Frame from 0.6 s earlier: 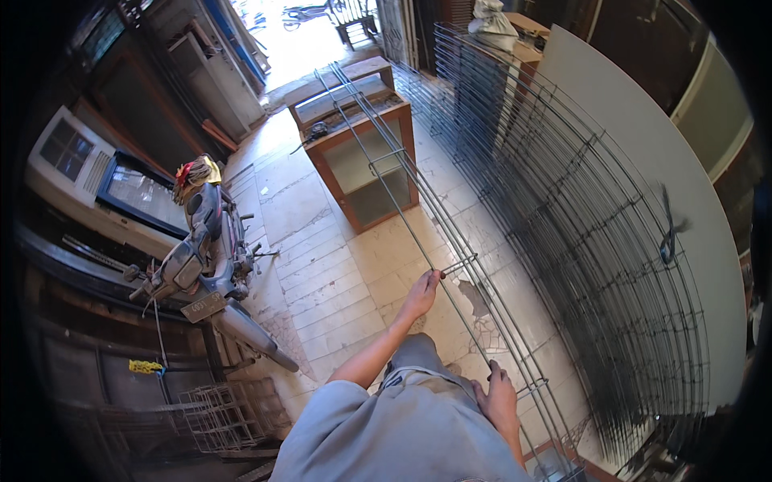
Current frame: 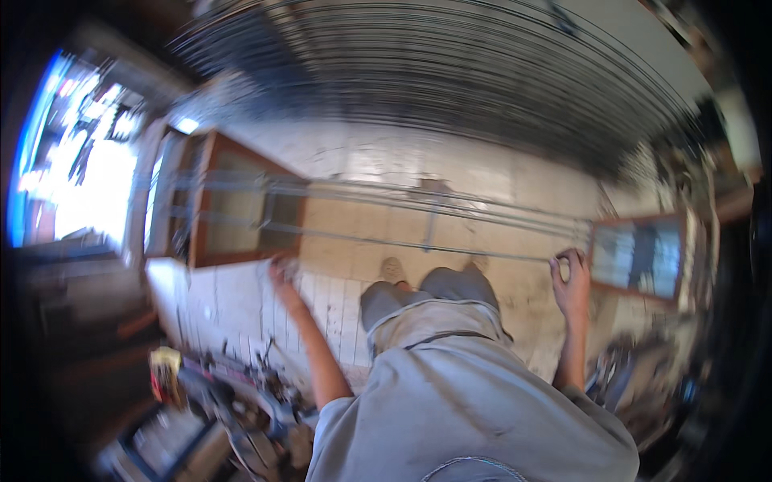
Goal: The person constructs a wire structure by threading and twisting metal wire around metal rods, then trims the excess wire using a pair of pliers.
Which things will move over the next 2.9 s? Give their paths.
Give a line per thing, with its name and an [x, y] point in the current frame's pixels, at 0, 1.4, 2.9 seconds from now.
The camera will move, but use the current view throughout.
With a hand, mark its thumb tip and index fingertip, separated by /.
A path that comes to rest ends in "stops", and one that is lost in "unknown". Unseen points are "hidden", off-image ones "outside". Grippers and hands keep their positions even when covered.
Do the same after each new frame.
left hand: [275, 267]/[278, 255] [284, 230]/[252, 230] [398, 266]/[397, 242]
right hand: [554, 259]/[562, 259] [427, 253]/[438, 242] [453, 281]/[469, 265]

